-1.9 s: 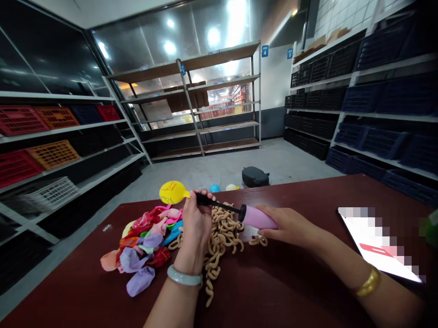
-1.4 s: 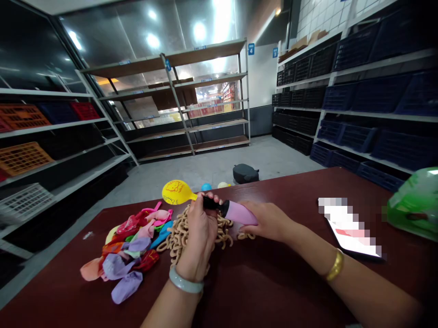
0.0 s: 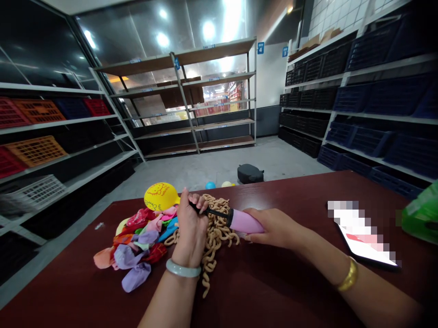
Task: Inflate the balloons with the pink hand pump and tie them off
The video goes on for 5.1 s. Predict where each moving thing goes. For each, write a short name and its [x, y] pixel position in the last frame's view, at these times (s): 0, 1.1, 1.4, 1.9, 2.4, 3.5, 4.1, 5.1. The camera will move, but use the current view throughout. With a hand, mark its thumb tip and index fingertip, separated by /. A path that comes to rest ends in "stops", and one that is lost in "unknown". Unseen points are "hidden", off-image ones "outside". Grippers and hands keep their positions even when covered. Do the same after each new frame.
yellow Hello Kitty balloon: [161, 197] [164, 196] [140, 201] [173, 198] [132, 200] [136, 198] [169, 197] [168, 196]
pink hand pump: [244, 221] [244, 221] [258, 220] [246, 224] [258, 226] [259, 227] [251, 226] [252, 225]
left hand: [186, 186]/[189, 200] [193, 187]/[193, 202] [172, 187]/[172, 201] [207, 191]/[210, 204] [170, 186]/[170, 200] [174, 187]/[174, 200] [209, 190]/[214, 204] [208, 191]/[214, 205]
right hand: [247, 240]/[242, 217] [250, 240]/[243, 218] [261, 237]/[251, 218] [248, 244]/[243, 223] [267, 247]/[254, 230] [268, 246]/[254, 229] [253, 247]/[244, 229] [253, 247]/[247, 226]

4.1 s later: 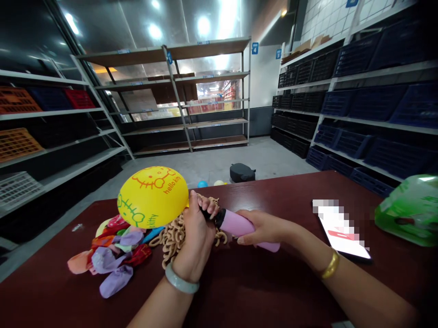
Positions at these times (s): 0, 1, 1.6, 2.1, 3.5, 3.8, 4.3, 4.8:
yellow Hello Kitty balloon: [153, 197] [152, 195] [76, 208] [137, 200] [137, 202] [101, 203] [146, 199] [139, 192]
pink hand pump: [238, 225] [239, 224] [239, 211] [234, 216] [233, 218] [236, 214] [239, 213] [234, 214]
left hand: [196, 189]/[201, 204] [196, 190]/[201, 205] [150, 185]/[152, 199] [187, 189]/[194, 203] [196, 189]/[201, 203] [164, 185]/[166, 199] [180, 186]/[182, 199] [193, 186]/[197, 200]
right hand: [239, 246]/[232, 228] [239, 246]/[235, 225] [240, 221]/[239, 204] [234, 227]/[235, 210] [232, 229]/[234, 213] [237, 225]/[238, 208] [239, 224]/[241, 206] [234, 227]/[237, 209]

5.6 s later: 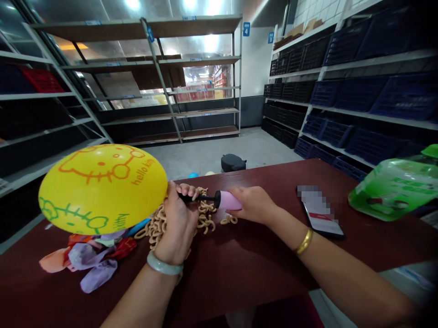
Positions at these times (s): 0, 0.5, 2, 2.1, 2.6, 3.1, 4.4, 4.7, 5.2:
yellow Hello Kitty balloon: [103, 189] [90, 181] [34, 205] [40, 203] [111, 187] [24, 204] [34, 195] [64, 200] [108, 191]
left hand: [173, 179]/[180, 192] [166, 176]/[172, 189] [137, 175]/[143, 189] [140, 176]/[148, 190] [184, 181]/[191, 195] [139, 174]/[146, 189] [139, 175]/[144, 190] [154, 177]/[159, 191] [185, 180]/[190, 194]
right hand: [230, 210]/[230, 194] [224, 213]/[225, 198] [233, 204]/[233, 189] [234, 204]/[233, 189] [224, 215]/[226, 200] [228, 210]/[228, 193] [231, 210]/[229, 195] [231, 210]/[231, 196] [223, 217]/[226, 202]

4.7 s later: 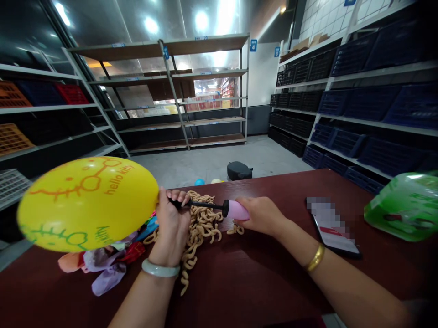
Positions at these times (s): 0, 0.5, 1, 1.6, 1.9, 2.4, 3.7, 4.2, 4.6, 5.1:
yellow Hello Kitty balloon: [88, 203] [125, 196] [59, 207] [116, 194] [100, 186] [79, 203] [79, 202] [127, 191] [97, 193] [89, 199]
left hand: [165, 184]/[170, 198] [195, 188]/[199, 202] [150, 183]/[154, 196] [195, 189]/[199, 202] [177, 183]/[180, 197] [164, 182]/[169, 196] [161, 183]/[165, 196] [199, 189]/[202, 202] [169, 183]/[170, 195] [180, 185]/[184, 198]
right hand: [238, 220]/[238, 205] [230, 226]/[233, 211] [239, 218]/[238, 203] [230, 227]/[233, 211] [232, 224]/[233, 208] [240, 219]/[241, 204] [241, 217]/[241, 201] [234, 224]/[236, 210] [238, 222]/[238, 207] [239, 220]/[240, 205]

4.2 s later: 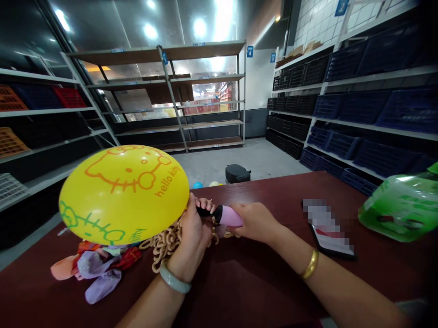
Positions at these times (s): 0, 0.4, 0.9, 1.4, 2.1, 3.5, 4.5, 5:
yellow Hello Kitty balloon: [124, 195] [93, 198] [86, 204] [132, 199] [80, 206] [100, 201] [220, 153] [230, 143]
pink hand pump: [231, 217] [232, 215] [236, 212] [230, 217] [238, 211] [242, 204] [280, 233] [280, 233]
left hand: [196, 193]/[199, 206] [166, 187]/[168, 199] [177, 189]/[181, 202] [194, 193]/[195, 205] [171, 187]/[175, 201] [170, 190]/[171, 202] [227, 207]/[226, 222] [222, 204]/[221, 209]
right hand: [231, 228]/[234, 214] [235, 225]/[235, 211] [236, 224]/[238, 208] [231, 230]/[236, 216] [239, 222]/[240, 206] [245, 213]/[236, 194] [217, 200]/[214, 200] [221, 188]/[222, 185]

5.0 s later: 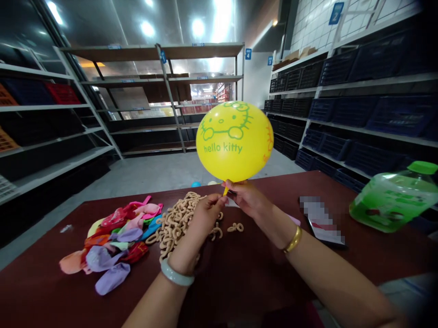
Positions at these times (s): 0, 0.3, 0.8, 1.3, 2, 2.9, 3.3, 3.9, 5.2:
yellow Hello Kitty balloon: [235, 142] [213, 133] [161, 130] [152, 175] [144, 145] [158, 158] [168, 150] [173, 144] [224, 158]
short tan string: hidden hidden hidden [210, 189] hidden [204, 193] [206, 185] [230, 176] [181, 178]
left hand: [227, 198]/[226, 204] [208, 188]/[210, 197] [168, 181]/[170, 185] [172, 180]/[174, 186] [175, 180]/[178, 187] [179, 180]/[183, 187] [197, 185]/[200, 192] [200, 185]/[201, 192] [228, 196]/[224, 200]
right hand: [227, 184]/[227, 181] [206, 182]/[207, 187] [209, 215]/[214, 211] [213, 175]/[213, 178] [208, 207]/[203, 205] [204, 190]/[208, 193] [203, 179]/[204, 182] [225, 159]/[227, 165] [201, 181]/[194, 173]

